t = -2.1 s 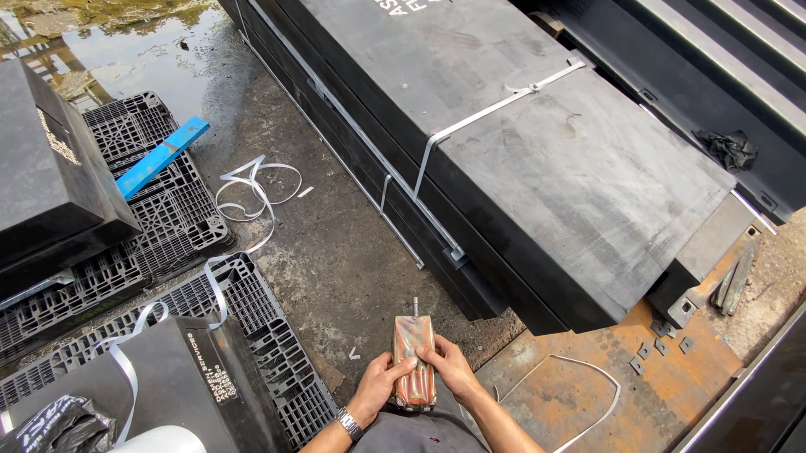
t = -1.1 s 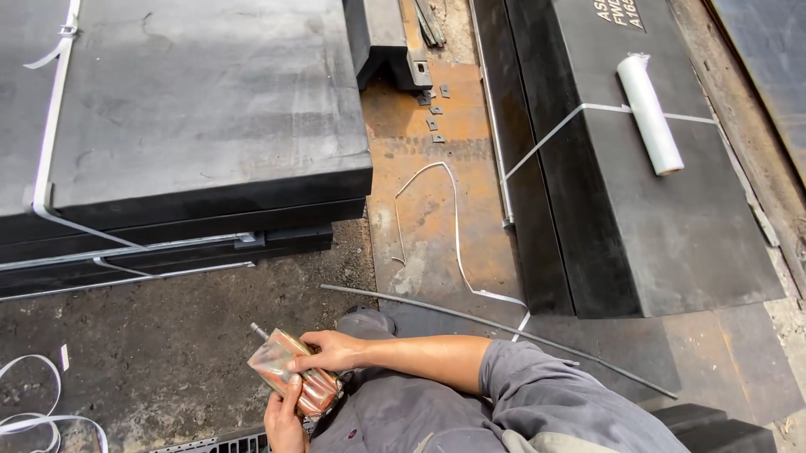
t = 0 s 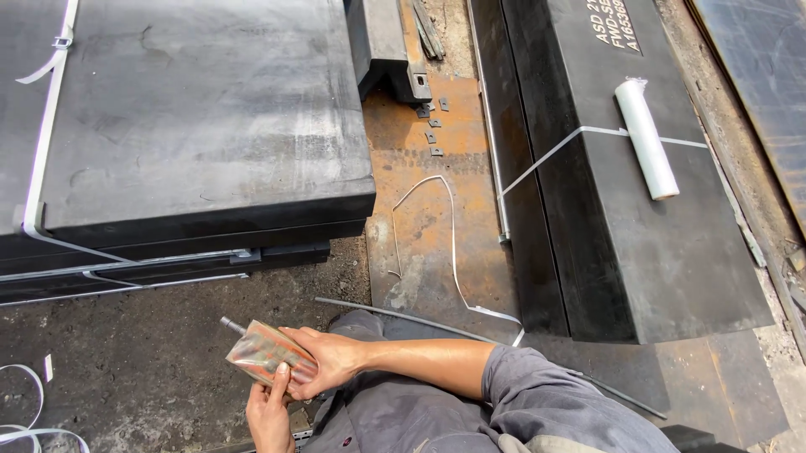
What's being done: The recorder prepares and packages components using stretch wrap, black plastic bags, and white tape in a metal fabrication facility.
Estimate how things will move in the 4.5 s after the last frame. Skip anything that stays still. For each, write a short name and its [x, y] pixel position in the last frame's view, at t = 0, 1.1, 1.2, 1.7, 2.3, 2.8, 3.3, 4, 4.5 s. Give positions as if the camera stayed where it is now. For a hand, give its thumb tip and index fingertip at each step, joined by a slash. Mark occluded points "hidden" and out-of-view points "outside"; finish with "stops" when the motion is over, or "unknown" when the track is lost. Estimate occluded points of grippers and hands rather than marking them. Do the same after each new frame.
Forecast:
orange drink carton with straw: [273, 356] [249, 246] [253, 236] [258, 217] [263, 221] [271, 158] [230, 245] [249, 164] [232, 185]
left hand: [281, 368]/[283, 367] [267, 264]/[259, 264] [270, 255]/[264, 258] [280, 230]/[271, 232] [283, 231]/[275, 232] [268, 256]/[265, 251] [325, 377]/[332, 341] [429, 432]/[425, 420] outside
right hand: [300, 397]/[282, 328] [285, 270]/[258, 215] [285, 261]/[262, 205] [286, 245]/[272, 189] [290, 245]/[267, 195] [289, 185]/[282, 143] [255, 260]/[231, 223] [253, 177]/[264, 151] [166, 421]/[154, 408]

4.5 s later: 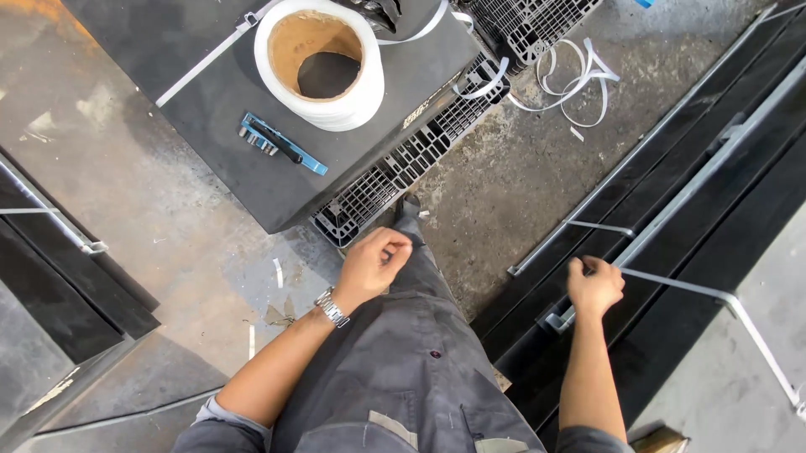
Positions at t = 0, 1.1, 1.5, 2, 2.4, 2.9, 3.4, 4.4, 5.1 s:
loose white strapping band: [535, 101] [485, 79] [496, 106] [521, 198] [570, 175] [552, 298] [453, 296] [368, 36] [465, 87]
left hand: [407, 249]/[406, 244] [425, 161]/[421, 167] [429, 153]/[424, 159] [485, 106]/[474, 119] [484, 102]/[500, 111] [440, 165]/[455, 176] [347, 198]/[347, 209] [255, 89]/[271, 103] [264, 56]/[274, 63]
right hand: [575, 261]/[585, 261] [435, 91]/[442, 90] [465, 109]/[475, 107] [529, 169]/[537, 164] [586, 115]/[601, 118] [555, 279]/[547, 301] [453, 287]/[459, 276] outside [437, 64]/[442, 68]

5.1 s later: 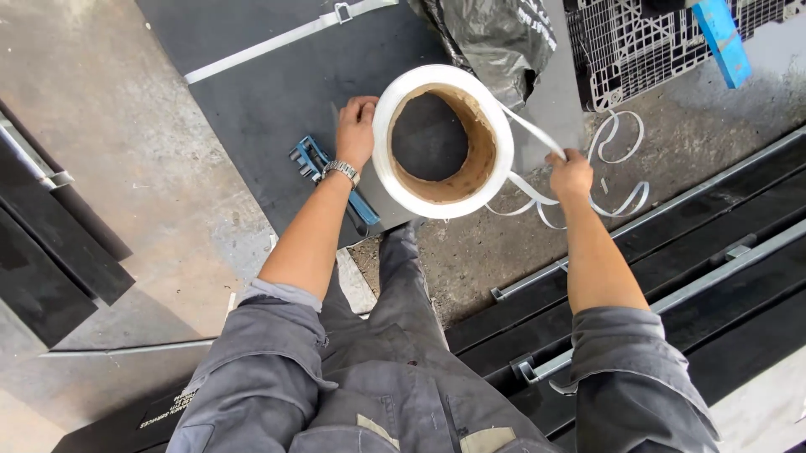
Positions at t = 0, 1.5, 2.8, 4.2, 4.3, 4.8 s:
loose white strapping band: [548, 145] [549, 243] [507, 305] [517, 151] [519, 188] [436, 250]
left hand: [370, 97]/[375, 100] [356, 197]/[359, 190] [401, 165]/[401, 165] [371, 80]/[382, 76] [360, 100]/[367, 91] [369, 270]/[387, 249]
right hand: [551, 154]/[553, 157] [578, 260]/[580, 249] [489, 317]/[486, 310] [526, 140]/[526, 161] [522, 198]/[532, 211] [377, 280]/[385, 276]

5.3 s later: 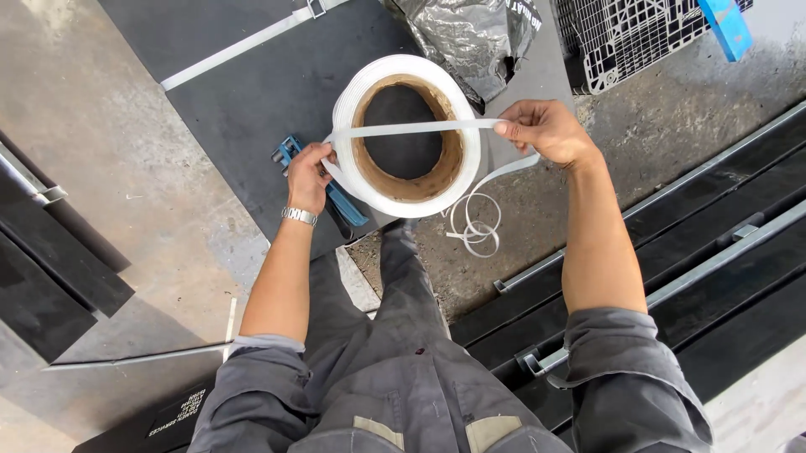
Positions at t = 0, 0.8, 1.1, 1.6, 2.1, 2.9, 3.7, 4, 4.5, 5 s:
loose white strapping band: [466, 125] [482, 227] [400, 239] [374, 199] [370, 56] [382, 256] [365, 45] [410, 51] [464, 219] [403, 244]
left hand: [325, 145]/[326, 151] [318, 136]/[312, 125] [347, 263]/[372, 239] [346, 212]/[335, 205] [318, 129]/[313, 125] [323, 222]/[339, 207] [291, 164]/[288, 171] [322, 120]/[320, 118] [316, 158]/[320, 153] [384, 257]/[380, 253]
right hand: [489, 134]/[495, 137] [484, 244]/[493, 244] [376, 276]/[379, 273] [387, 224]/[385, 217] [413, 33]/[433, 32] [355, 304]/[359, 290] [402, 45]/[419, 47] [455, 54]/[479, 64] [458, 224]/[456, 238] [380, 264]/[377, 276]

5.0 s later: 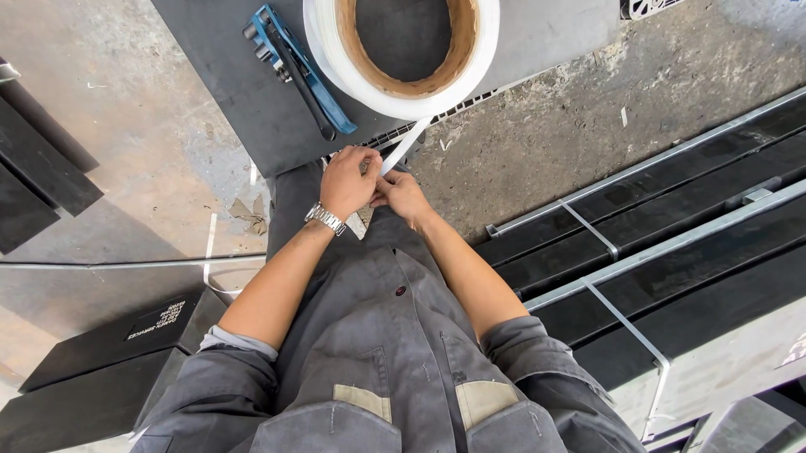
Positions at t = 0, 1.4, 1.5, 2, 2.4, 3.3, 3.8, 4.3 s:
loose white strapping band: [401, 151] [332, 83] [333, 83] [318, 73] [309, 42] [570, 8] [429, 165] [407, 155]
left hand: [377, 159]/[373, 155] [315, 72]/[309, 76] [315, 75]/[310, 78] [312, 76]/[304, 74] [309, 49]/[300, 33] [306, 27]/[301, 9] [350, 105]/[357, 103] [380, 110]/[379, 106]
right hand: [373, 174]/[368, 187] [347, 97]/[342, 88] [347, 95]/[341, 84] [341, 83]/[334, 79] [355, 105]/[346, 90] [574, 8]/outside [429, 152]/[408, 159] [426, 143]/[417, 152]

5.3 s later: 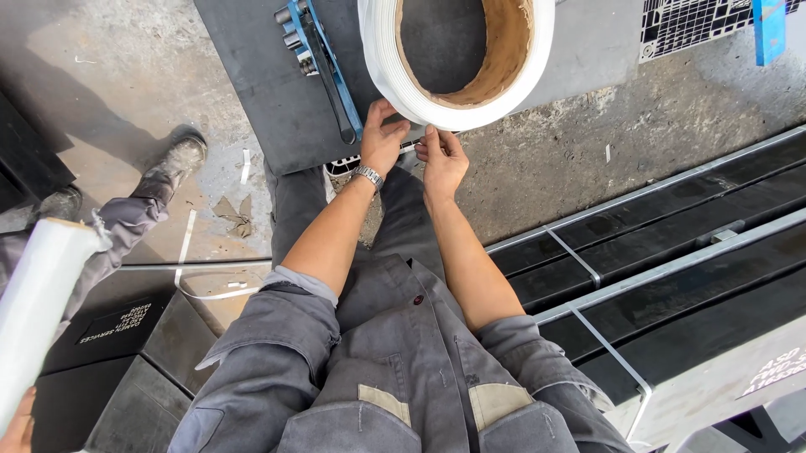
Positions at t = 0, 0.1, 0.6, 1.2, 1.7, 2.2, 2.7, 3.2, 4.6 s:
loose white strapping band: [416, 142] [413, 142] [411, 142] outside [529, 93] [575, 51] outside stops
blue strapping tensioner tool: [320, 65] [320, 65] [320, 65] [320, 65] [320, 65] [320, 65] [320, 65] [322, 67] outside
left hand: [406, 124]/[396, 101] [401, 118]/[394, 98] [383, 96]/[387, 91] [364, 106]/[365, 103] outside outside outside [337, 61]/[302, 74] outside
right hand: [431, 126]/[428, 126] [431, 126]/[428, 125] [450, 150]/[446, 152] outside [528, 87]/[517, 116] [575, 55]/[628, 23] outside outside outside

